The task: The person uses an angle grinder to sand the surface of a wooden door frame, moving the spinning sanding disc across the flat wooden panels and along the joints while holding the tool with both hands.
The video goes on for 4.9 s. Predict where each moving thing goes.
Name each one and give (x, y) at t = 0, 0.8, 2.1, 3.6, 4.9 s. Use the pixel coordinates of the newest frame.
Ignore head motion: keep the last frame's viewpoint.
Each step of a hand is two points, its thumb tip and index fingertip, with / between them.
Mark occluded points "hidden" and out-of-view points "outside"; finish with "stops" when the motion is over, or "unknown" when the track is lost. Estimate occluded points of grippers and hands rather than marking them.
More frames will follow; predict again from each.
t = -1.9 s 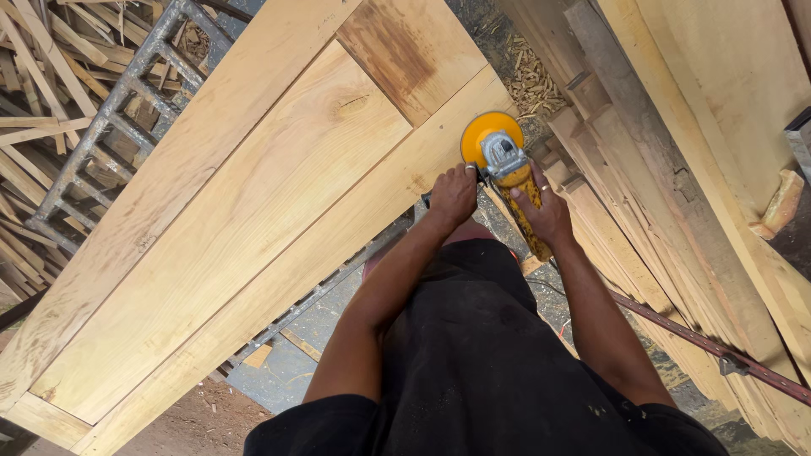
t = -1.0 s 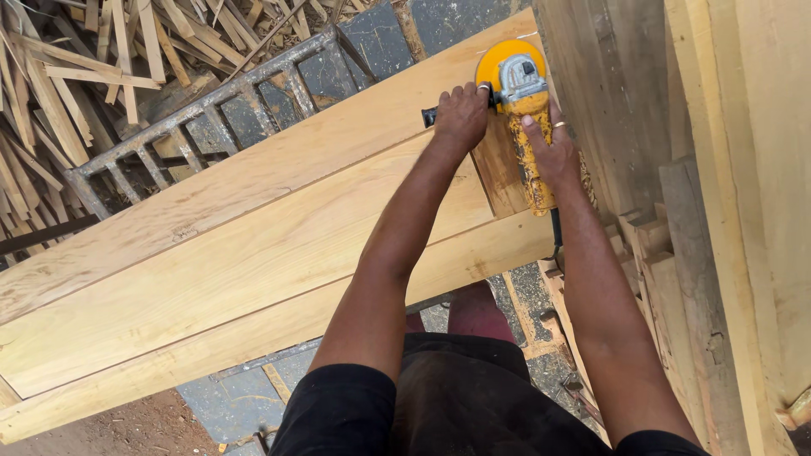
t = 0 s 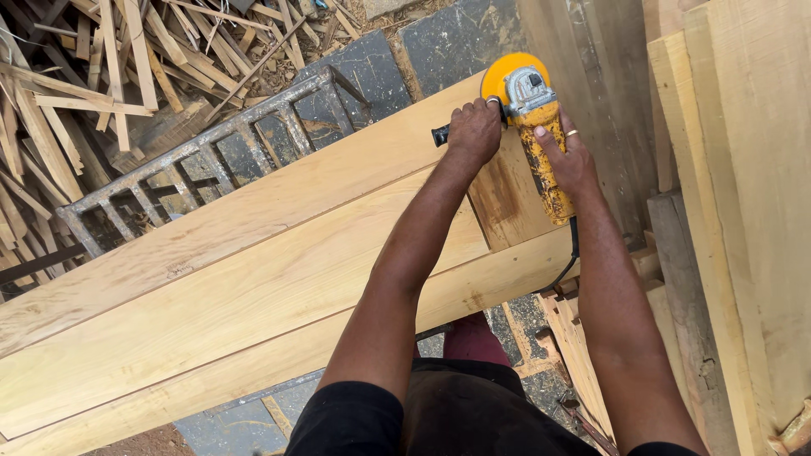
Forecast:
yellow angle grinder: (536, 123) (483, 169) (468, 243) (443, 215) (393, 239)
left hand: (491, 123)/(489, 112) (444, 169)/(442, 160) (428, 242)/(427, 231) (401, 200)/(403, 188) (349, 227)/(350, 210)
right hand: (539, 130)/(560, 105) (483, 181)/(508, 153) (469, 263)/(491, 233) (436, 229)/(465, 203) (389, 264)/(421, 231)

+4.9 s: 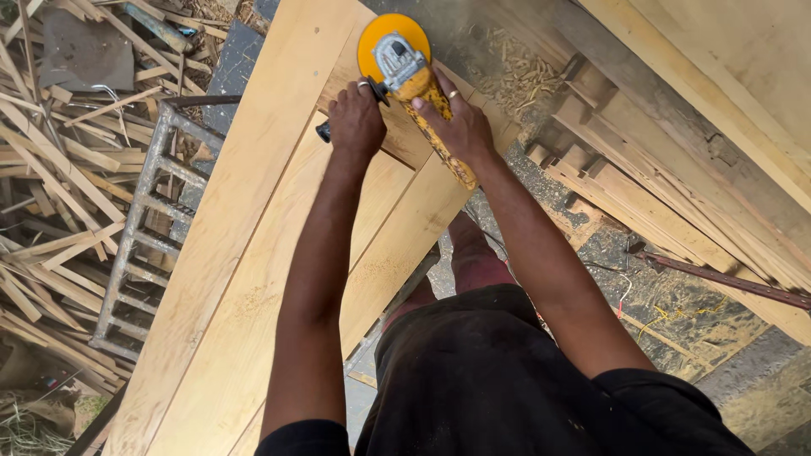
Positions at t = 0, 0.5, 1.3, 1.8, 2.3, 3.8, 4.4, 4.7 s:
yellow angle grinder: (416, 91) (466, 148) (513, 172) (425, 140) (404, 141) (479, 111) (348, 258) (400, 204)
left hand: (369, 105)/(364, 88) (424, 154)/(421, 138) (464, 169)/(466, 151) (381, 148)/(380, 132) (362, 152)/(359, 139) (438, 122)/(433, 114) (343, 283)/(328, 279) (386, 230)/(368, 221)
right hand: (419, 103)/(441, 66) (467, 165)/(488, 133) (516, 189)/(537, 162) (423, 164)/(448, 124) (402, 165)/(429, 126) (477, 123)/(488, 92) (347, 278)/(346, 236) (399, 224)/(397, 185)

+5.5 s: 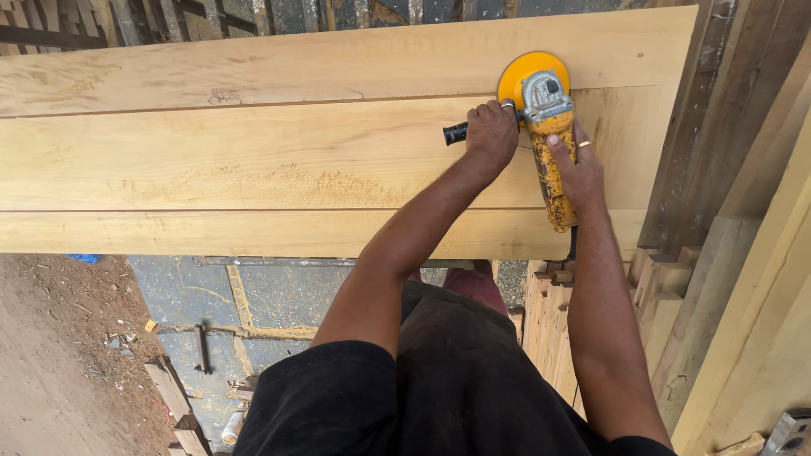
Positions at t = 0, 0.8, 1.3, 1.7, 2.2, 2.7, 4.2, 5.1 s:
yellow angle grinder: (550, 127) (532, 252) (458, 173) (314, 192) (285, 248) (431, 246) (500, 317) (205, 270)
left hand: (505, 124)/(501, 111) (492, 239)/(493, 230) (426, 164)/(424, 152) (293, 197)/(288, 189) (275, 260)/(260, 248) (402, 251)/(393, 233) (470, 302)/(468, 288) (204, 272)/(201, 265)
right hand: (553, 138)/(573, 118) (531, 267)/(548, 248) (451, 193)/(473, 167) (298, 218)/(316, 183) (270, 272)/(284, 233) (429, 274)/(444, 239) (496, 343)/(518, 314) (186, 288)/(202, 256)

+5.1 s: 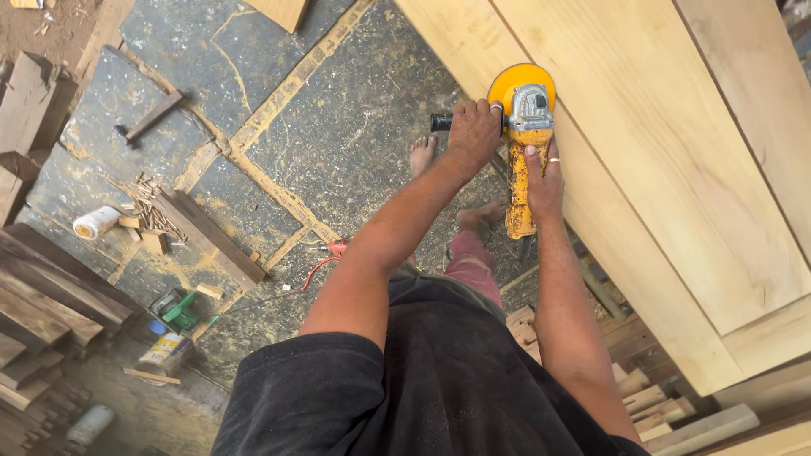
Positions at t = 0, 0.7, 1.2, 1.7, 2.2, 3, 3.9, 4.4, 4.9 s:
yellow angle grinder: (527, 138) (431, 37) (479, 106) (555, 236) (618, 364) (613, 344) (663, 399) (648, 425) (641, 443)
left hand: (492, 125)/(489, 112) (392, 39)/(388, 30) (445, 105)/(440, 94) (522, 219)/(520, 203) (597, 341)/(595, 327) (589, 318)/(598, 303) (639, 369)/(642, 355) (633, 398)/(634, 388) (627, 417)/(629, 409)
right hand: (531, 147)/(552, 130) (423, 33)/(443, 14) (480, 113)/(499, 93) (560, 253)/(576, 234) (624, 384)/(632, 368) (625, 374)/(627, 353) (683, 430)/(687, 414) (661, 448)/(657, 432) outside/(646, 448)

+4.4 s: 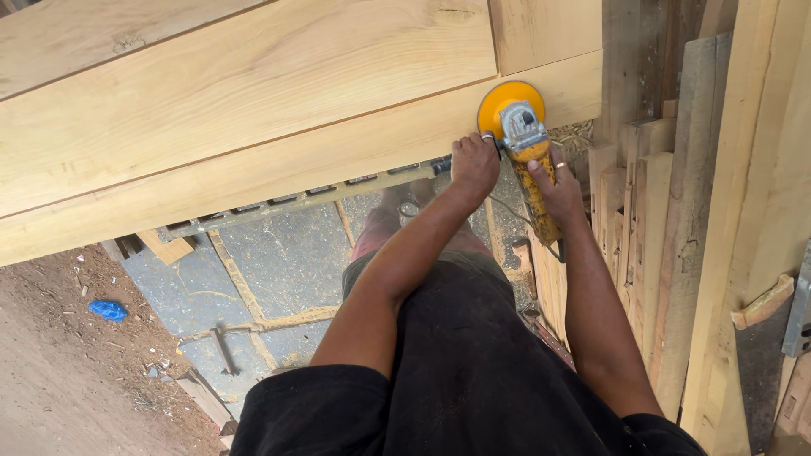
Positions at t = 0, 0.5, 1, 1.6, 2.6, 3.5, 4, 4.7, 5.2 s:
yellow angle grinder: (528, 151) (540, 176) (506, 95) (580, 92) (419, 173) (404, 121) (205, 162) (105, 253) (128, 264)
left hand: (486, 153)/(481, 141) (492, 178)/(494, 166) (459, 108)/(454, 88) (535, 85)/(536, 67) (388, 180)/(385, 173) (385, 124)/(377, 113) (207, 167)/(202, 160) (124, 265)/(124, 261) (151, 277)/(149, 274)
right hand: (532, 163)/(546, 142) (541, 190)/(562, 168) (515, 106)/(534, 78) (590, 96)/(598, 97) (415, 190)/(437, 163) (397, 135)/(402, 116) (182, 179)/(192, 158) (84, 272)/(92, 246) (108, 285)/(116, 255)

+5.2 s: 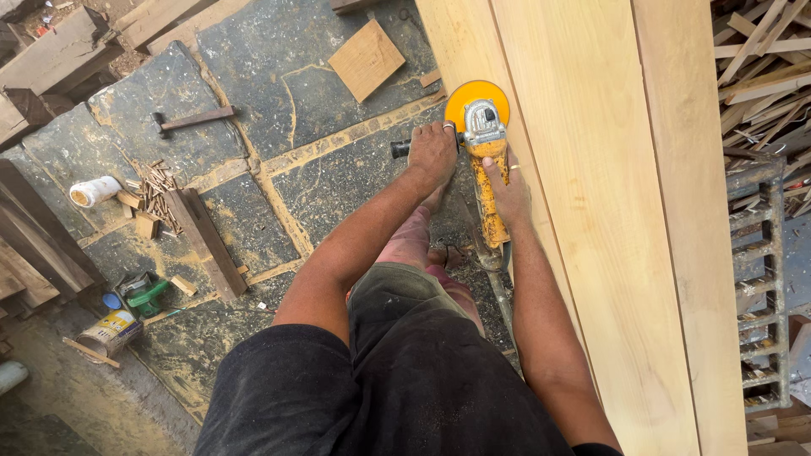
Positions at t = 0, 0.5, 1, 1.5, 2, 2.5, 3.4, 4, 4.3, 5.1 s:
yellow angle grinder: (487, 149) (531, 215) (598, 353) (625, 422) (654, 411) (723, 401) (717, 354) (714, 326) (703, 346) (723, 343)
light wooden panel door: (596, 177) (596, 177) (596, 177) (626, 211) (640, 223) (706, 378) stops
left hand: (447, 145)/(443, 131) (495, 203)/(494, 191) (590, 268)/(585, 238) (484, 89)/(464, 106) (483, 104)/(469, 109) (599, 417)/(649, 413) (480, 288)/(472, 275) (434, 274)/(424, 259) (440, 268)/(428, 253) (435, 280)/(425, 270)
right hand: (486, 161)/(505, 144) (533, 227)/(545, 209) (569, 364)/(600, 358) (597, 394)/(617, 392) (623, 399)/(647, 395) (693, 378)/(727, 370) unknown

